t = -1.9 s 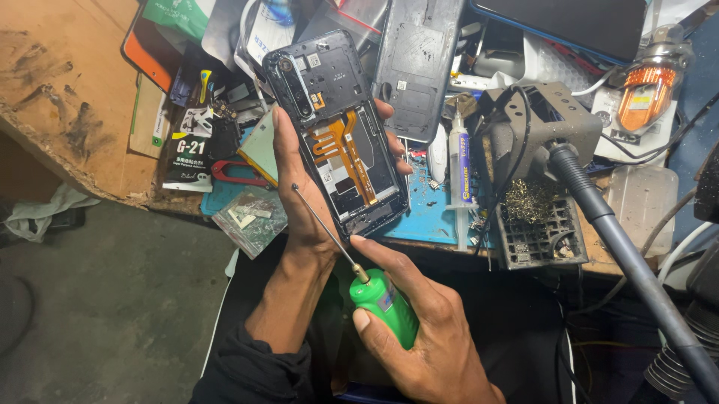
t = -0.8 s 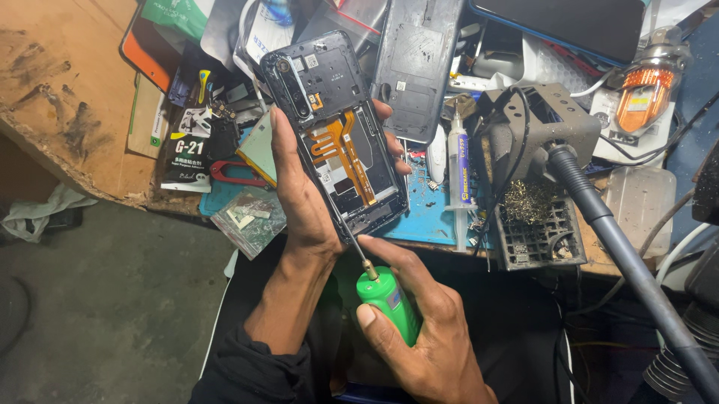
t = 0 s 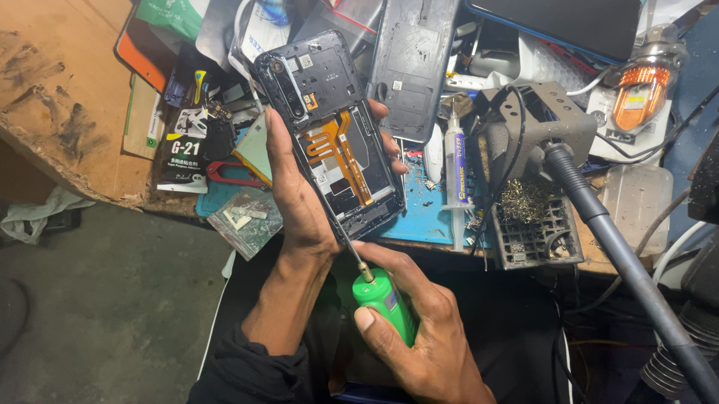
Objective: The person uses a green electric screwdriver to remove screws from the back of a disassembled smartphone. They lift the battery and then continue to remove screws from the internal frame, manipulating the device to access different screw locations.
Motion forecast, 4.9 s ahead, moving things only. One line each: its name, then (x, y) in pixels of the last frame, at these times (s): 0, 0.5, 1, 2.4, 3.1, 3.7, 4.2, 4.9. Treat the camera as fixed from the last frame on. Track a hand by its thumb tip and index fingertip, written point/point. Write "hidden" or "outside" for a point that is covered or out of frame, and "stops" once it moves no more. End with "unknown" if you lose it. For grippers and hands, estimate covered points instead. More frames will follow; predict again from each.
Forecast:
green electric screwdriver: (383, 304) (407, 324) (411, 338) (420, 345) (418, 350) (421, 347) (418, 344) (426, 340)
left hand: (261, 114)/(367, 111) (249, 121)/(351, 101) (244, 121)/(341, 96) (244, 120)/(339, 93) (242, 119)/(340, 92) (242, 120)/(340, 94) (244, 119)/(343, 101) (245, 117)/(346, 101)
right hand: (361, 316)/(359, 251) (386, 325)/(387, 273) (386, 343)/(388, 292) (396, 351)/(397, 297) (391, 351)/(393, 299) (397, 352)/(397, 296) (395, 351)/(395, 297) (404, 345)/(404, 291)

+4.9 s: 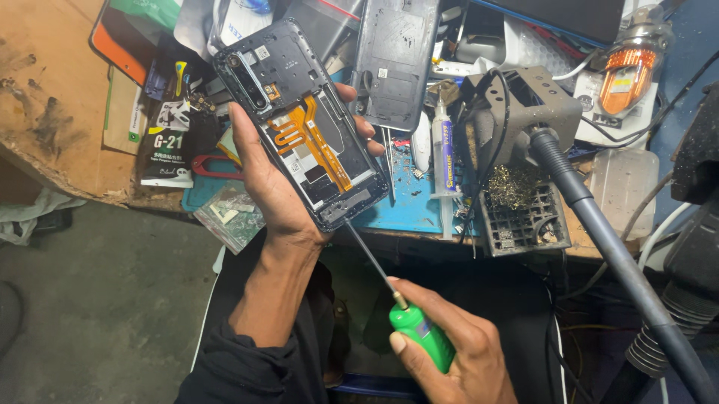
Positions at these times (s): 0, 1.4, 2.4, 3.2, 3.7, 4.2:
green electric screwdriver: (419, 333) (426, 328) (435, 323) (435, 316) stops
right hand: (397, 339)/(396, 284) (402, 330)/(406, 280) (413, 322)/(418, 265) (413, 317)/(418, 258) (412, 309)/(420, 257) (413, 309)/(419, 252)

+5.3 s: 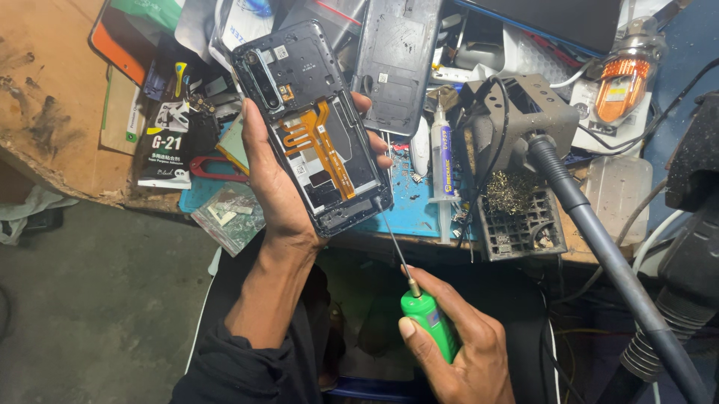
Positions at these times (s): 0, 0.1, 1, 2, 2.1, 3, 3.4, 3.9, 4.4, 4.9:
green electric screwdriver: (428, 322) (428, 322) (427, 329) (425, 331) (425, 330) (419, 334) (418, 335) (414, 337) (425, 331) (421, 334)
right hand: (405, 321)/(414, 269) (406, 323)/(414, 272) (404, 333)/(410, 279) (403, 334)/(407, 279) (402, 333)/(407, 279) (396, 337)/(398, 285) (394, 339)/(395, 286) (389, 341)/(389, 290) (402, 333)/(405, 282) (396, 339)/(400, 285)

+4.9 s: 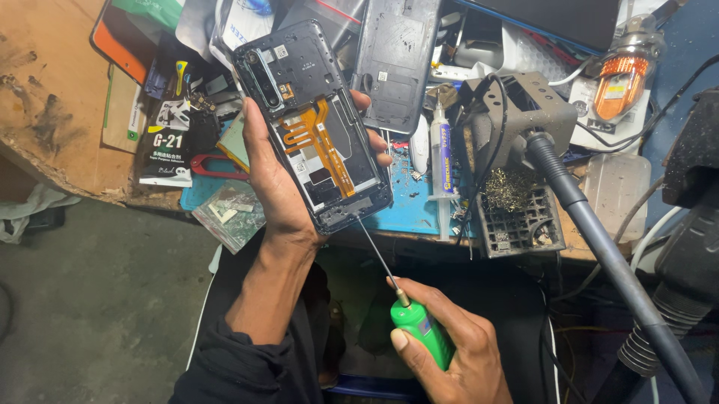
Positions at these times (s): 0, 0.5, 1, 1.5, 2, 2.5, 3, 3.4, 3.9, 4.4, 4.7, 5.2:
opened black smartphone with orange flex cable: (311, 127) (332, 133) (354, 156) (380, 175) (381, 173) (392, 177) (402, 181) (402, 182) (392, 175) stops
green electric screwdriver: (419, 330) (420, 322) (411, 308) (413, 303) (407, 301) (412, 307) (416, 309) (412, 308) (403, 313) (396, 317) stops
left hand: (239, 106)/(340, 94) (331, 129)/(255, 48) (359, 152)/(373, 152) (399, 160)/(414, 167) (395, 152)/(407, 155) (414, 153)/(423, 157) (433, 171)/(401, 136) (423, 168)/(432, 171) (398, 158)/(412, 169) (388, 158)/(398, 169) (383, 155)/(396, 166) (385, 151)/(395, 159)
right hand: (394, 335)/(398, 282) (399, 323)/(401, 264) (387, 304)/(402, 261) (388, 298)/(424, 257) (382, 302)/(420, 267) (385, 304)/(423, 271) (395, 306)/(427, 270) (388, 301)/(427, 268) (374, 310)/(419, 272) (368, 316)/(410, 286) (369, 319)/(409, 287) (374, 325)/(410, 293)

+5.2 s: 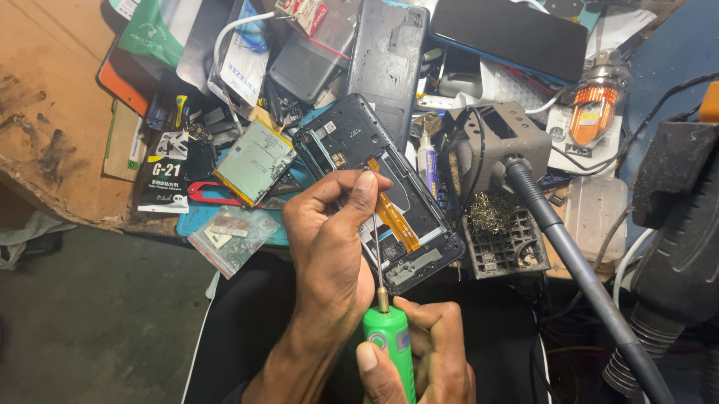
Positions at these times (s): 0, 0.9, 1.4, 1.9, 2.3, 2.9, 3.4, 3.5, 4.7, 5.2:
opened black smartphone with orange flex cable: (379, 194) (377, 202) (377, 214) (385, 214) (391, 216) (384, 215) (334, 168) (328, 162) (391, 215) (353, 156)
green electric screwdriver: (389, 342) (417, 332) (428, 335) (422, 334) (409, 334) (403, 333) (362, 380) (370, 377) (426, 339) (414, 331)
left hand: (372, 178)/(383, 185) (331, 179)/(362, 214) (295, 143)/(220, 103) (384, 181)/(392, 169) (396, 196)/(411, 199) (385, 186)/(397, 191) (316, 125)/(335, 130) (306, 133)/(326, 133) (386, 179)/(381, 144) (296, 143)/(400, 140)
right hand: (366, 346)/(402, 313) (403, 343)/(413, 279) (414, 342)/(419, 278) (412, 342)/(411, 278) (394, 339)/(389, 284) (377, 343)/(386, 284) (355, 360)/(344, 323) (354, 375)/(355, 326) (419, 341)/(411, 287) (416, 335)/(399, 274)

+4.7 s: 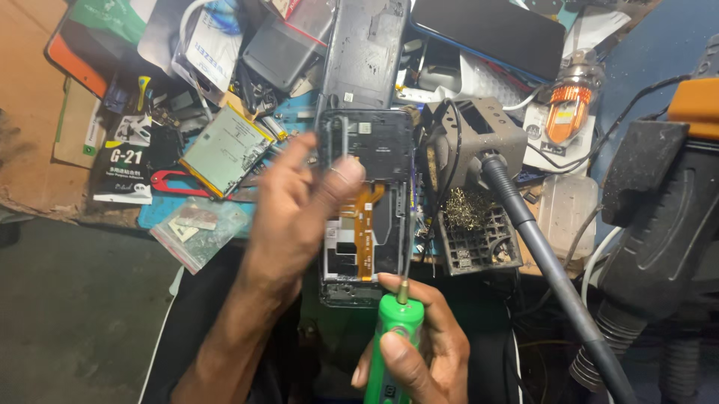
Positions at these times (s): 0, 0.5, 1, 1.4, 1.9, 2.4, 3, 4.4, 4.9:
opened black smartphone with orange flex cable: (365, 208) (325, 146) (259, 115) (273, 113) (275, 113) (275, 113) (274, 113) (297, 120) (297, 117)
green electric screwdriver: (397, 333) (384, 325) (357, 333) (359, 334) (360, 333) (359, 334) (363, 331) (352, 338) (352, 340)
left hand: (357, 169)/(354, 134) (262, 129)/(372, 130) (199, 110)/(277, 84) (216, 102)/(292, 85) (217, 105)/(293, 88) (217, 103)/(296, 87) (217, 106)/(296, 85) (241, 112)/(322, 94) (238, 111)/(323, 96)
right hand: (389, 335)/(384, 281) (384, 329)/(372, 268) (338, 330)/(338, 287) (340, 329)/(342, 290) (339, 329)/(342, 289) (338, 331)/(341, 292) (342, 328)/(347, 288) (331, 343)/(339, 298) (330, 349)/(339, 300)

